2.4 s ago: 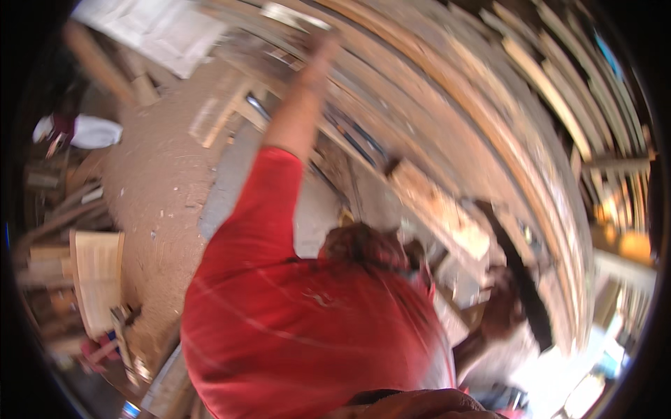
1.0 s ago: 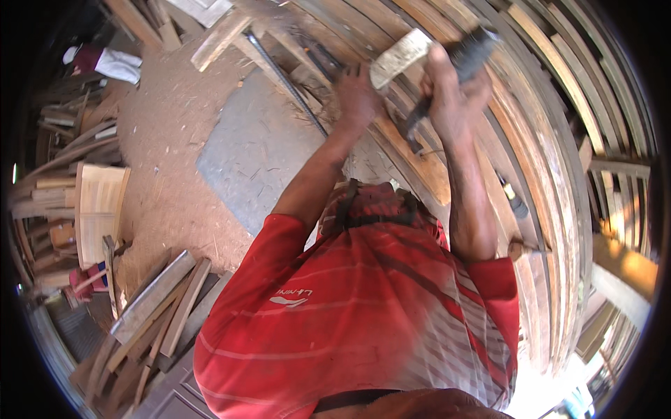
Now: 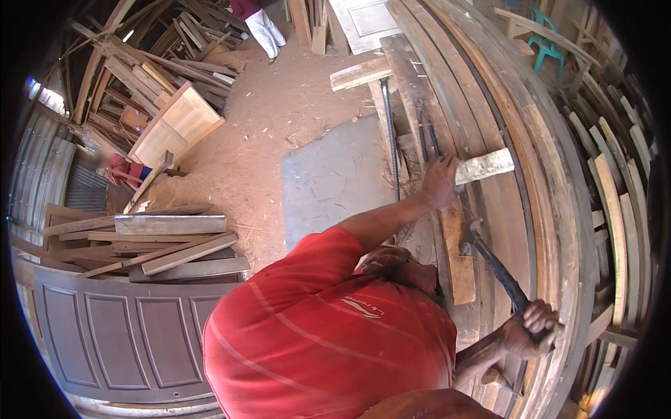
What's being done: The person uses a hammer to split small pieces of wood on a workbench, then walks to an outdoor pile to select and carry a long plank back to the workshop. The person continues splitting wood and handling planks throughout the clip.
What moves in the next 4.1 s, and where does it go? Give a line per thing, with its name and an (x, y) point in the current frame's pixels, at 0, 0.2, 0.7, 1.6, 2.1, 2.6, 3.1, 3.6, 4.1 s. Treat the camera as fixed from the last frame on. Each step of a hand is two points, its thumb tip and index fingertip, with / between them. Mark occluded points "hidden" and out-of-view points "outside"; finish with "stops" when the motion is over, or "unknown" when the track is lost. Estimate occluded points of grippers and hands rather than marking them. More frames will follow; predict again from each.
claw hammer with black wrapped handle: (500, 272) (508, 270) (477, 267) (487, 330) (488, 337) (493, 350) (497, 300) (483, 268) (495, 274)
small pale wood piece: (482, 167) (487, 169) (446, 170) (471, 239) (470, 242) (456, 231) (431, 235) (407, 210) (391, 210)
short orange-brown wooden board: (457, 251) (457, 251) (457, 251) (457, 251) (469, 262) (460, 241) (443, 240) (425, 248) (434, 237)
left hand: (467, 188)/(465, 159) (465, 199)/(460, 173) (433, 204)/(432, 184) (445, 226)/(472, 218) (441, 226)/(471, 220) (427, 224)/(446, 209) (403, 242)/(413, 218) (393, 243)/(405, 225) (390, 230)/(395, 230)
right hand: (558, 339)/(545, 333) (566, 336)/(559, 323) (531, 310)/(527, 294) (538, 371)/(535, 362) (541, 384)/(536, 370) (545, 393)/(528, 388) (537, 321)/(533, 314) (499, 300)/(509, 281) (534, 321)/(533, 302)

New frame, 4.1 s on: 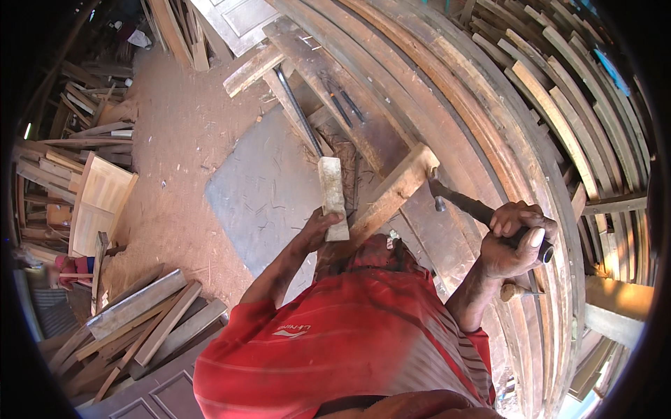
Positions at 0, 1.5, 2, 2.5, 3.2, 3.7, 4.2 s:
claw hammer with black wrapped handle: (477, 209) (487, 207) (398, 130) (343, 84) (362, 114) (381, 143) (386, 141)
small pale wood piece: (333, 197) (392, 179) (402, 167) (394, 180) (394, 174) (394, 169) (388, 172)
short orange-brown wooden board: (386, 201) (392, 166) stops
left hand: (341, 216)/(346, 213) (378, 205)/(372, 187) (392, 188)/(383, 177) (394, 191)/(386, 178) (387, 195)/(378, 180) (384, 187)/(377, 174) (380, 189)/(370, 179)
right hand: (536, 232)/(524, 216) (551, 272)/(544, 228) (359, 39)/(371, 50) (292, 75)/(312, 69) (314, 110)/(330, 92) (342, 93)/(361, 98) (376, 45)/(380, 73)

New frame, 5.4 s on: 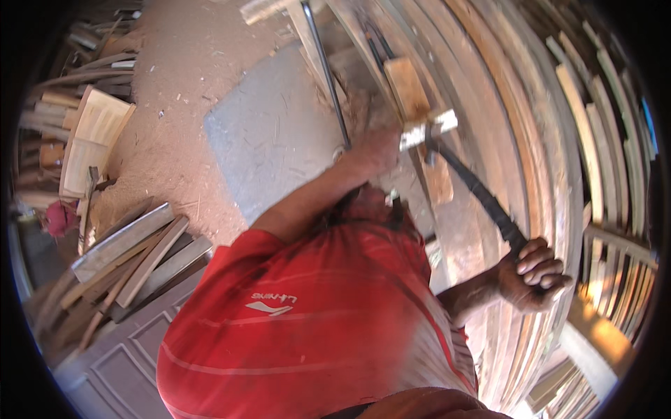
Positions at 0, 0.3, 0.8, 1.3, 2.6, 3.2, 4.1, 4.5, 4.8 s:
claw hammer with black wrapped handle: (482, 195) (472, 198) (464, 210) (450, 147) (473, 108) stops
small pale wood piece: (428, 129) (416, 128) (408, 114) (362, 34) (259, 21) outside (262, 3) stops
short orange-brown wooden board: (420, 124) (420, 124) (420, 124) (420, 124) (420, 124) (415, 125) (475, 147) (566, 238) (567, 233)
left hand: (392, 154)/(389, 133) (392, 154)/(384, 131) (407, 134)/(401, 129) (368, 78)/(371, 61) (267, 40)/(258, 45) (271, 7)/(258, 2) (253, 20)/(229, 20) (273, 38)/(253, 37) (299, 54)/(280, 42)
right hand: (566, 288)/(544, 283) (553, 278)/(534, 279) (571, 269)/(550, 276) (596, 177)/(579, 190) (445, 133)/(473, 132) (407, 145)/(440, 135) (453, 171)/(499, 168) (551, 244)/(577, 244) (554, 240)/(577, 236)

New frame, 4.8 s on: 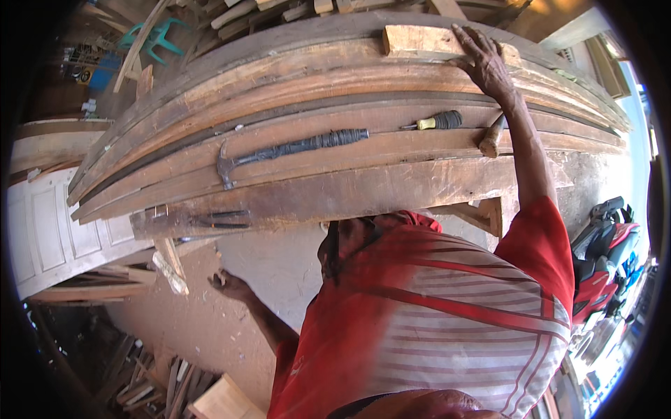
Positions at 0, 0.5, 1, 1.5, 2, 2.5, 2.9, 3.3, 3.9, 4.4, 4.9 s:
claw hammer with black wrapped handle: (290, 148) (290, 148) (290, 155) (306, 115) (300, 121) stops
small pale wood piece: (170, 272) (170, 272) (170, 272) (170, 272) (170, 272) (170, 272) (170, 272) (170, 272) (172, 262) (180, 161) (178, 154)
short orange-brown wooden board: (451, 45) (455, 88) (455, 89) (447, 54) (446, 45) (454, 49) stops
black metal pincers: (218, 220) (218, 220) (218, 220) (218, 220) (218, 220) (212, 225) (191, 211) (203, 152) stops
left hand: (221, 268)/(208, 276) (307, 178)/(284, 154) (307, 164)/(300, 142) (324, 128)/(331, 111) (259, 171)/(231, 167) (234, 219)/(212, 226) (209, 198)/(205, 193) (194, 213)/(185, 218) (185, 270)/(178, 272) (176, 191)/(160, 178) (164, 167)/(160, 158)
right hand: (457, 59)/(457, 28) (463, 98)/(469, 70) (464, 101)/(467, 73) (463, 66)/(466, 49) (461, 56)/(467, 37) (392, 139)/(388, 121) (397, 145)/(397, 136) (342, 154)/(346, 145) (296, 210)/(297, 199) (341, 201)/(345, 191) (379, 227)/(392, 220)

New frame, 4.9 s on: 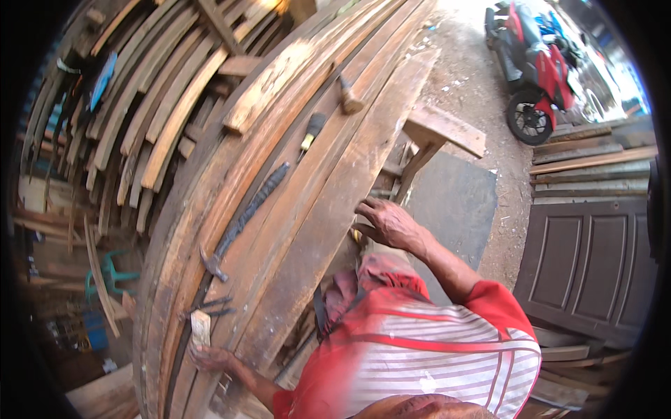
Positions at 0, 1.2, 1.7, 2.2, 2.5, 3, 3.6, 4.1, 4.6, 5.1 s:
small pale wood piece: (200, 332) (212, 348) (212, 348) (212, 348) (212, 348) hidden hidden hidden hidden hidden
left hand: (198, 347)/(190, 344) (502, 250)/(504, 233) (521, 211)/(516, 203) (513, 165)/(506, 164) (503, 126)/(497, 122) (510, 89)/(500, 85) (491, 31)/(485, 31) (446, 46)/(443, 48) (455, 20)/(455, 21) outside
right hand: (361, 229)/(363, 216) (522, 235)/(524, 228) (538, 203)/(537, 203) (549, 189)/(547, 193) (555, 145)/(552, 150) (540, 111)/(539, 114) (514, 61)/(515, 66) (509, 70)/(510, 74) outside/(481, 2) (481, 21)/(483, 24)

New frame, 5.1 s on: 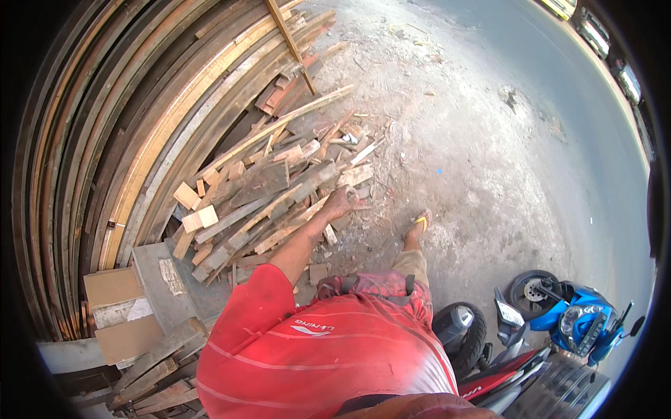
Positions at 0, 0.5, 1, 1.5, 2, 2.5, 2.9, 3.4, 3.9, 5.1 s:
left hand: (357, 199)/(352, 194) (356, 205)/(351, 206) (376, 89)/(373, 94) (376, 46)/(373, 50) (378, 61)/(376, 66) outside (330, 13)/(330, 16) (324, 7)/(325, 9) (266, 7)/(267, 9) (237, 16)/(239, 16)
right hand: (414, 335)/(416, 339) (487, 137)/(486, 142) (464, 117)/(467, 122) (453, 73)/(456, 77) (421, 4)/(423, 6) (401, 11)/(405, 13) outside outside outside outside

